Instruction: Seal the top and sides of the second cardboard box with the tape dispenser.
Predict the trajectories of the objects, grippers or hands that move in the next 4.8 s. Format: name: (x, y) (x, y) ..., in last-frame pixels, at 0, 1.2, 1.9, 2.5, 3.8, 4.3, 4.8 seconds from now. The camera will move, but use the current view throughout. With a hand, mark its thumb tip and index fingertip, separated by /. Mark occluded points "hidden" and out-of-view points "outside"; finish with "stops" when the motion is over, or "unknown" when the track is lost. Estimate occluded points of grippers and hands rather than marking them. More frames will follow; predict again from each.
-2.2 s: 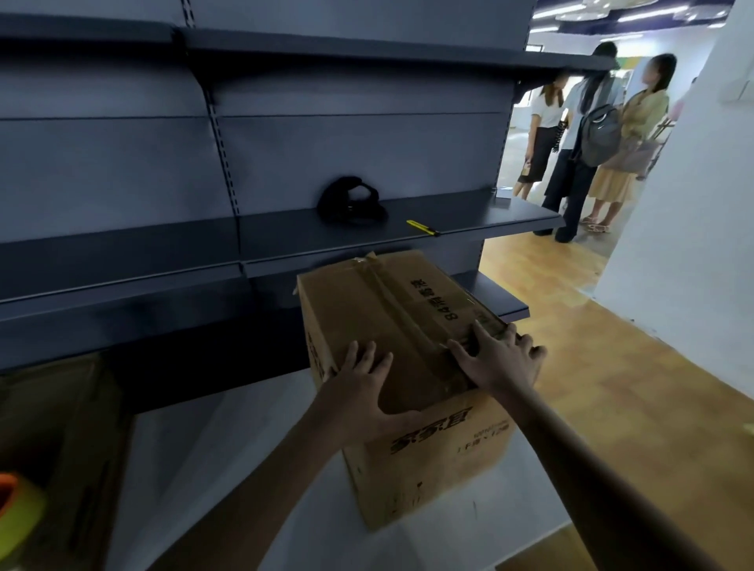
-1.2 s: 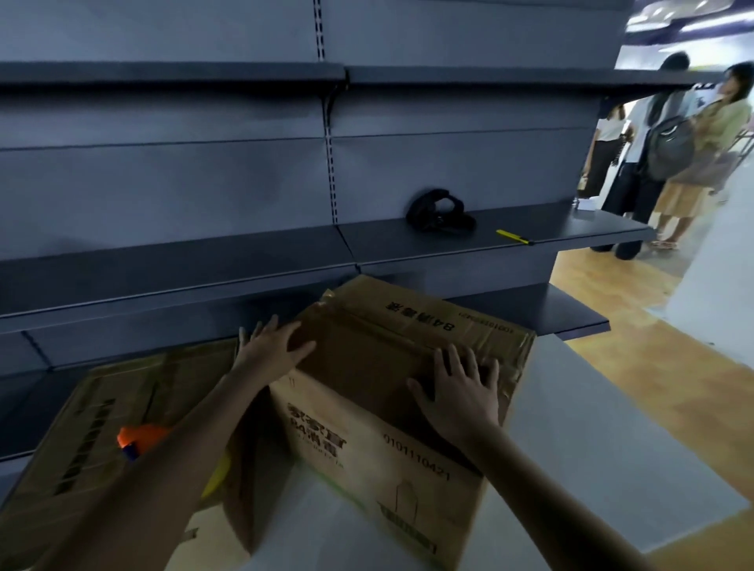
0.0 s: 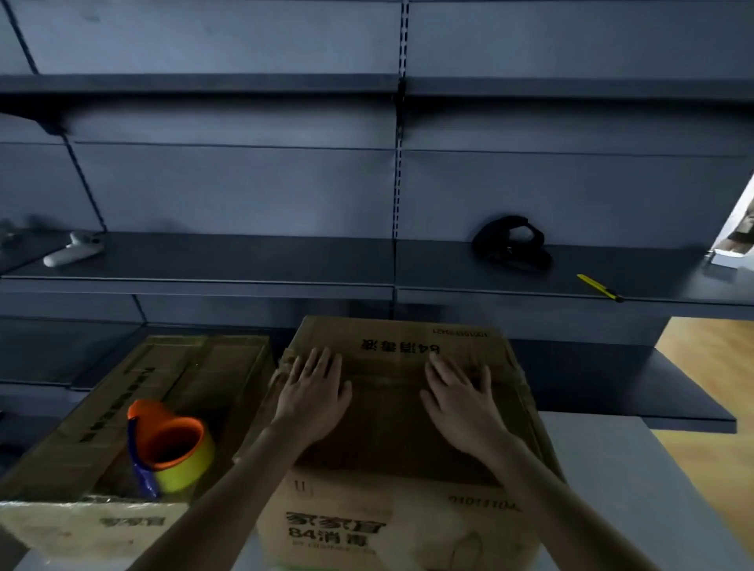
large brown cardboard box: (395, 441) (402, 378) (417, 438) stops
blue and orange tape dispenser: (168, 447) (168, 447) (190, 458) (201, 426) (332, 363) (366, 343) (409, 331)
left hand: (351, 374)/(339, 342) (348, 373)/(342, 350) (152, 355)/(174, 357) (92, 383)/(107, 386) (235, 350)/(233, 352) (274, 341)/(278, 342) (264, 314)/(265, 321)
right hand: (419, 388)/(425, 359) (407, 370)/(433, 399) (129, 450)/(140, 413) (123, 425)/(139, 433) (265, 325)/(297, 358) (327, 309)/(363, 334) (380, 295)/(412, 319)

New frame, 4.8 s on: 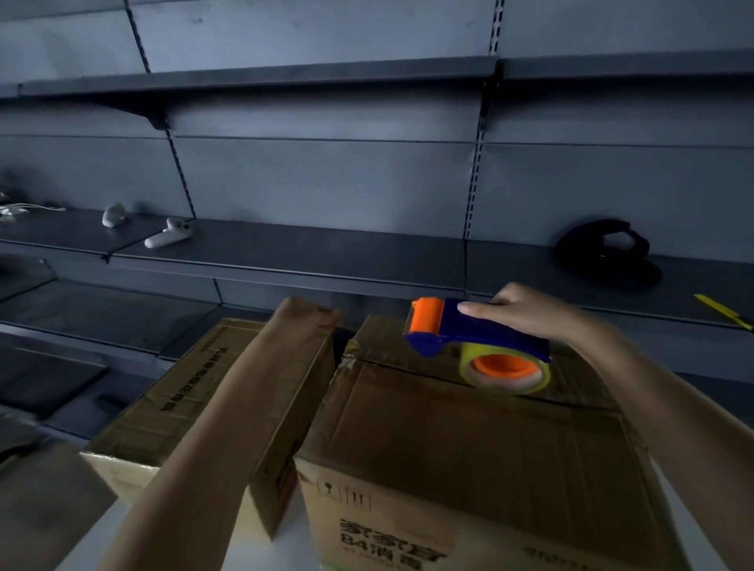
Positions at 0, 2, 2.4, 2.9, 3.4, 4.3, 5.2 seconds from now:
large brown cardboard box: (489, 453) (489, 453) (488, 460) (482, 466) (477, 467) (468, 464) (461, 461)
blue and orange tape dispenser: (481, 343) (511, 371) (510, 373) (558, 383) (552, 389) (553, 381) (674, 428)
left hand: (332, 311)/(332, 319) (328, 371)/(339, 378) (392, 388)/(373, 340) (398, 398)/(377, 342) (465, 426)/(435, 363) (478, 431)/(444, 361) (530, 444)/(487, 367)
right hand: (459, 305)/(492, 333) (474, 341)/(513, 359) (466, 344)/(510, 359) (512, 349)/(558, 372) (510, 350)/(549, 371) (519, 342)/(563, 362) (635, 379)/(693, 410)

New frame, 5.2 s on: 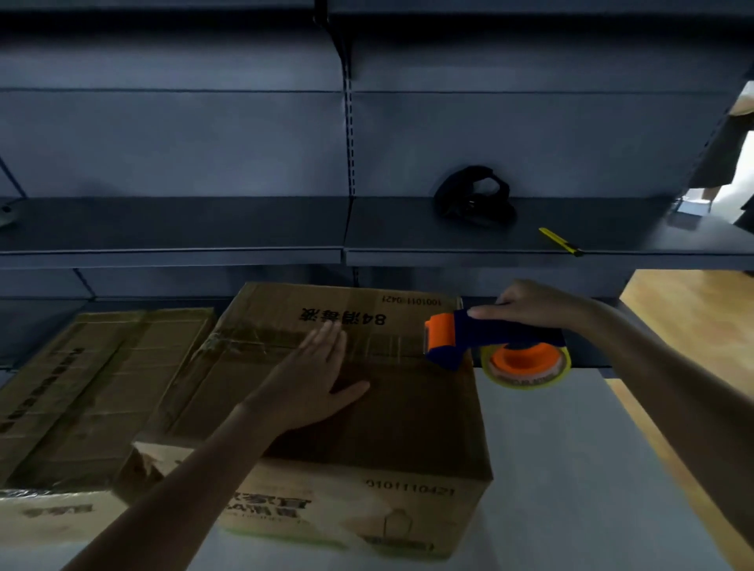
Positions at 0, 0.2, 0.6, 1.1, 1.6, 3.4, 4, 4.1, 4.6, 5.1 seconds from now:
large brown cardboard box: (330, 412) (337, 411) (340, 410) (327, 402) (342, 405) (342, 399) (339, 397) (339, 399) (349, 396) (343, 401)
blue and orange tape dispenser: (498, 345) (510, 345) (507, 352) (504, 355) (524, 350) (568, 389) (530, 441) (523, 454) (516, 478) (516, 508)
left hand: (373, 384)/(347, 320) (439, 396)/(405, 329) (440, 401)/(405, 334) (441, 399)/(420, 333) (445, 398)/(414, 325) (504, 375)/(498, 337) (504, 382)/(503, 356) (502, 383)/(501, 361) (503, 383)/(490, 326) (490, 374)/(487, 325)
right hand: (467, 309)/(509, 328) (474, 310)/(514, 330) (481, 315)/(518, 342) (484, 317)/(519, 349) (488, 313)/(534, 334) (515, 355)/(557, 371) (513, 412)/(539, 436) (510, 432)/(528, 454) (493, 462)/(496, 469) (485, 350)/(487, 326)

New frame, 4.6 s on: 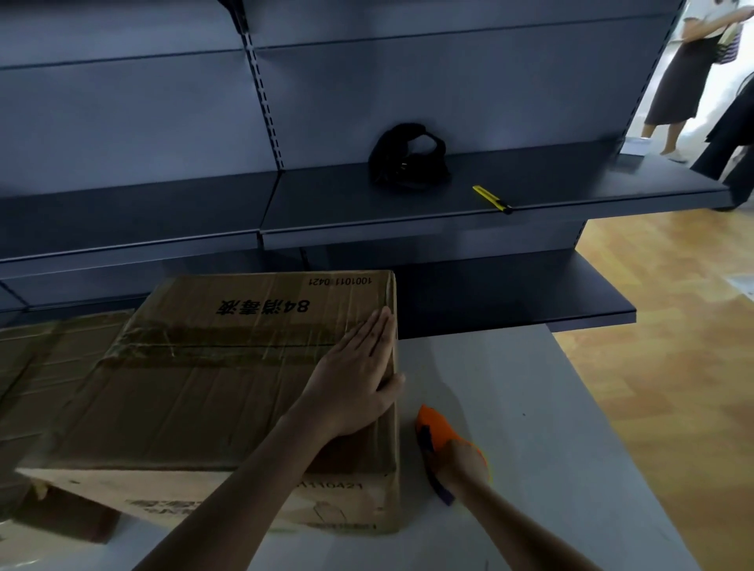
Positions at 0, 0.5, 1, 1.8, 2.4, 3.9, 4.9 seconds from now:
large brown cardboard box: (239, 398) (240, 402) (256, 403) (277, 408) (269, 410) (257, 433) (250, 418)
blue and orange tape dispenser: (445, 450) (448, 478) stops
left hand: (406, 364)/(390, 305) (392, 356)/(390, 303) (274, 334)/(252, 299) (144, 330)/(131, 355) (101, 348)/(133, 364) (148, 516)/(129, 406) (293, 497)/(283, 419)
right hand: (427, 435)/(433, 440) (386, 331)/(395, 303) (363, 333)/(384, 292) (371, 335)/(394, 314) (343, 338)/(367, 302) (332, 488)/(293, 409) (332, 456)/(327, 392)

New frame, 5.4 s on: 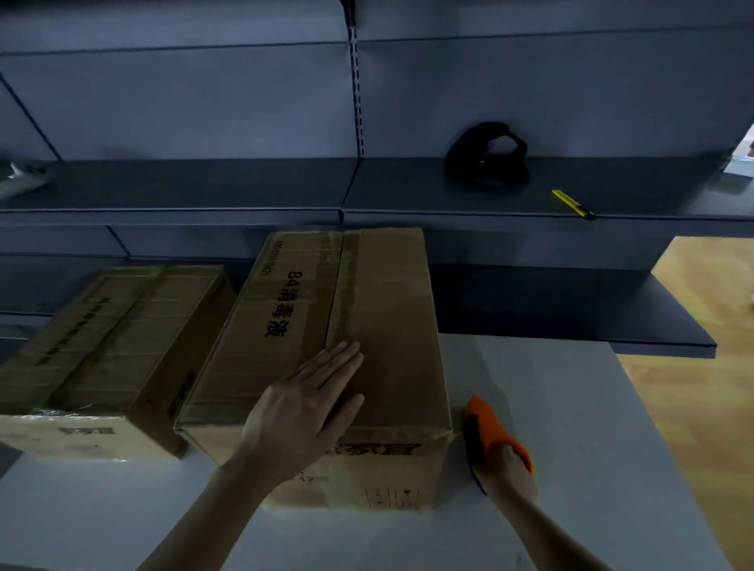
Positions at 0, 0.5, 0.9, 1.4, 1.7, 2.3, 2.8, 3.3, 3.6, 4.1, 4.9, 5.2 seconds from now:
large brown cardboard box: (326, 365) (335, 368) (335, 384) stops
blue and orange tape dispenser: (503, 431) (495, 399) (482, 316) (355, 371) (332, 386) (340, 375) (444, 387) (419, 384) (478, 389) (493, 391) (494, 394) (509, 395)
left hand: (362, 387)/(360, 352) (359, 385)/(361, 352) (317, 335)/(357, 338) (241, 321)/(245, 333) (220, 341)/(215, 350) (196, 327)/(189, 347) (164, 389)/(157, 410) (147, 403)/(142, 419) (132, 409)/(131, 420) (149, 406)/(138, 430) (185, 429)/(173, 445) (207, 444)/(203, 457)

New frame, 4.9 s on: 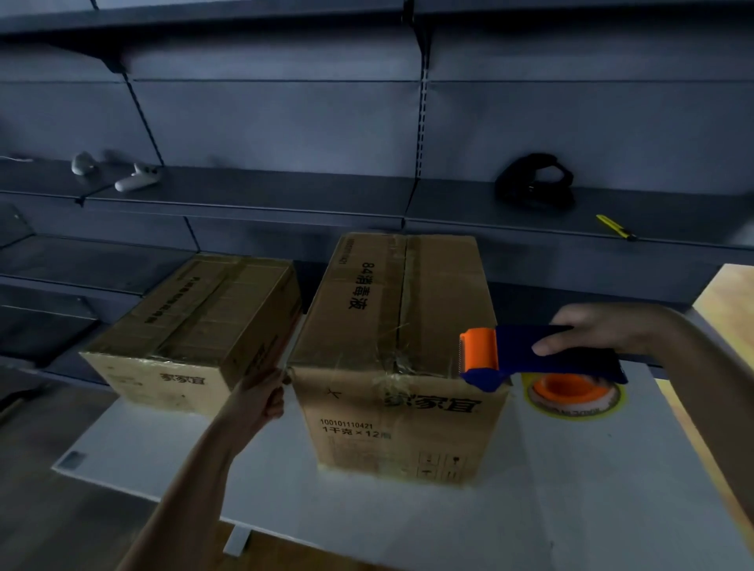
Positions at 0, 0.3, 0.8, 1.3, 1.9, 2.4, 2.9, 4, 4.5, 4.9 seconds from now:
large brown cardboard box: (398, 356) (398, 356) (404, 354) (379, 357) (385, 353) (388, 354) (372, 349) stops
blue and orange tape dispenser: (544, 366) (561, 368) (563, 363) (513, 364) (590, 385) (601, 364) (559, 373) (579, 397) (591, 445) (524, 445)
left hand: (282, 374)/(276, 382) (297, 388)/(297, 396) (397, 394)/(374, 355) (346, 380)/(337, 349) (405, 392)/(362, 345) (467, 394)/(433, 346) (438, 386)/(414, 348) (473, 398)/(467, 358) (470, 402)/(459, 361) (487, 409)/(458, 364)
right hand: (542, 359)/(552, 366) (557, 364)/(563, 368) (563, 357)/(567, 365) (497, 348)/(511, 360) (578, 367)/(594, 379) (594, 347)/(601, 357) (550, 354)/(561, 366) (551, 377)/(572, 393) (554, 427)/(599, 433) (508, 438)/(508, 428)

